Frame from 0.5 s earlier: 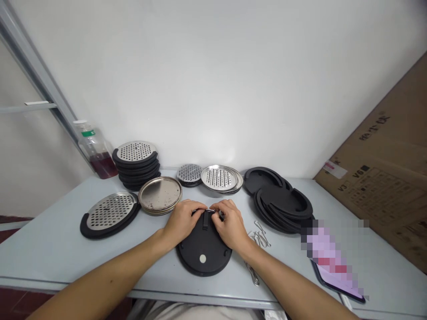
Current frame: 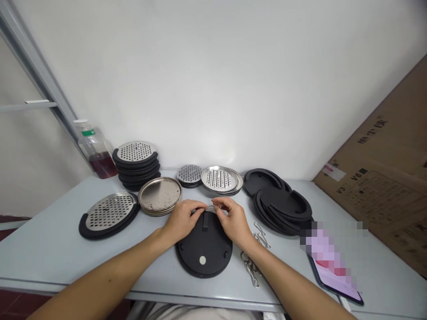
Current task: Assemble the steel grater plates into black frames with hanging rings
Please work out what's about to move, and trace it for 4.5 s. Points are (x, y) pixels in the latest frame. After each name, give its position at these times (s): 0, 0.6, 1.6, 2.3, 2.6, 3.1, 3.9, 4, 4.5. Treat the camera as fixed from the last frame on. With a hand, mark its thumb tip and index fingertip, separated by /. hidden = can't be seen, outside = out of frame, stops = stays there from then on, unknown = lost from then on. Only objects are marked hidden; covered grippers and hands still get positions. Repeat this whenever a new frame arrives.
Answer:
assembled steel grater in black frame: (204, 244) (204, 244) (216, 253) (199, 251) (212, 253) (210, 257) (212, 235) stops
metal hanging ring clip: (210, 208) (212, 204) (208, 204) (207, 204) (205, 206) (204, 209) (215, 195) stops
left hand: (202, 209)/(209, 208) (210, 207)/(213, 205) (208, 195)/(213, 200) (210, 196)/(213, 203) (208, 199)/(208, 199) (209, 202)/(204, 204) (207, 202)/(212, 214) (206, 200)/(211, 214) (204, 201)/(206, 210)
right hand: (217, 207)/(212, 202) (216, 200)/(214, 197) (209, 218)/(204, 211) (212, 219)/(210, 218) (210, 217)/(204, 214) (209, 222)/(202, 214) (218, 206)/(214, 195) (219, 202)/(214, 196) (219, 200)/(213, 197)

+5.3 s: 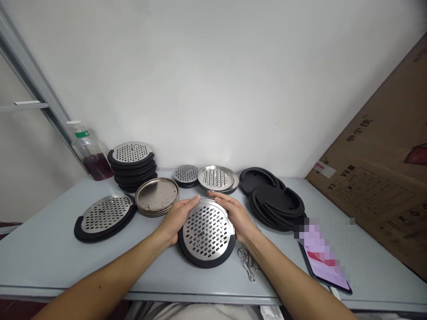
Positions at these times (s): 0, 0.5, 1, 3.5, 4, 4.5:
assembled steel grater in black frame: (207, 233) (207, 243) (207, 250) (102, 207) stops
metal hanging ring clip: (211, 195) (215, 202) (216, 203) hidden hidden hidden
left hand: (201, 198)/(204, 207) (207, 209)/(210, 208) (208, 213)/(211, 214) (108, 185)/(109, 190) (112, 191)/(111, 194) (179, 198)/(173, 198)
right hand: (215, 199)/(210, 193) (217, 197)/(216, 200) (216, 195)/(216, 199) (208, 208)/(205, 211) stops

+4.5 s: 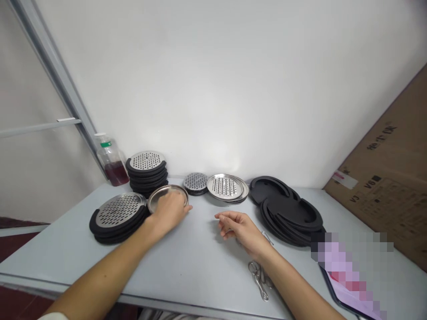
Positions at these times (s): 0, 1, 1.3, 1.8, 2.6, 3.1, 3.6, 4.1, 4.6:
round steel tray: (168, 199) (181, 199) (209, 225) (213, 238) (211, 241) stops
left hand: (189, 205)/(184, 204) (192, 210)/(192, 215) (218, 244)/(215, 253) (200, 214)/(208, 215) (203, 222)/(208, 223) (203, 222)/(208, 223) (203, 221)/(207, 223) (194, 192)/(197, 188) (196, 190)/(198, 187)
right hand: (219, 215)/(216, 218) (223, 211)/(220, 215) (227, 208)/(223, 213) (225, 215)/(220, 215) (225, 219)/(221, 221) (218, 212)/(211, 207) (223, 208)/(218, 201) (222, 215)/(216, 210) (222, 216)/(216, 211)

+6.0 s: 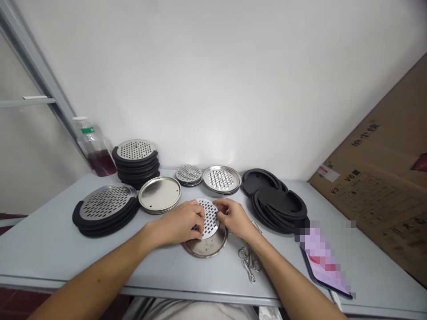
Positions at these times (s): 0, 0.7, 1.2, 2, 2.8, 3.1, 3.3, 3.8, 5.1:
small perforated steel disc: (204, 219) (201, 220) (202, 227) (204, 231) stops
left hand: (203, 238)/(203, 237) (193, 224)/(201, 205) (191, 227)/(206, 215) (201, 242)/(217, 231) (203, 246)/(215, 225) (192, 239)/(201, 212) stops
right hand: (221, 214)/(212, 204) (222, 212)/(214, 208) (221, 212)/(213, 210) (220, 212)/(213, 211) (216, 219)/(212, 204) (221, 261)/(210, 204) (221, 264)/(208, 206) (220, 260)/(209, 207) (221, 268)/(206, 211)

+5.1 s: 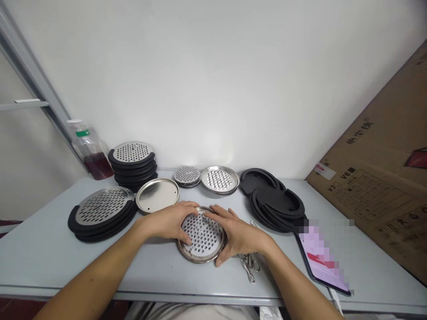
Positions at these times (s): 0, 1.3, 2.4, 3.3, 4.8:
round steel tray: (201, 235) (199, 235) (200, 239) (201, 239) (213, 239)
small perforated steel disc: (201, 234) (200, 235) (200, 240) (201, 241) (213, 239)
black round frame: (280, 202) (282, 204) (197, 208) (194, 210) (197, 228)
left hand: (190, 244)/(200, 215) (195, 237)/(200, 216) (180, 175)/(192, 184) (186, 188)/(190, 182) (187, 219)/(189, 210)
right hand: (220, 270)/(204, 212) (275, 203)/(270, 208) (226, 225)/(219, 219) (223, 213)/(219, 212) (225, 213)/(217, 211)

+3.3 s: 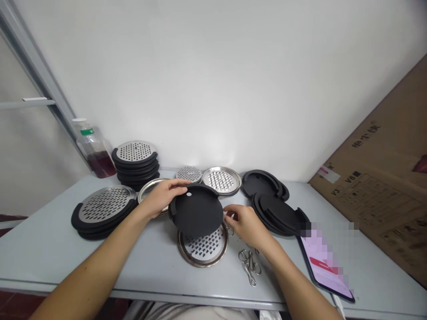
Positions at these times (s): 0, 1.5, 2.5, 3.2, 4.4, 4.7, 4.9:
round steel tray: (203, 240) (215, 241) (210, 239) (210, 239) (210, 239) (210, 239) (214, 242)
small perforated steel disc: (203, 242) (215, 240) (210, 237) (210, 237) (210, 237) (210, 237) hidden
black round frame: (196, 211) (198, 229) (196, 230) (192, 231) stops
large perforated steel grater plate: (222, 180) (222, 180) (221, 178) (223, 184) (223, 238) (221, 238) (218, 239)
left hand: (189, 189)/(193, 182) (189, 220)/(191, 210) (186, 260)/(188, 233) (183, 264)/(182, 237) (183, 263)/(187, 231) (183, 263)/(188, 231) (182, 263)/(191, 230)
right hand: (225, 215)/(221, 213) (227, 214)/(219, 212) (227, 193)/(222, 191) (236, 188)/(233, 185) (241, 221)/(238, 223) (235, 260)/(234, 219) (231, 277)/(231, 222)

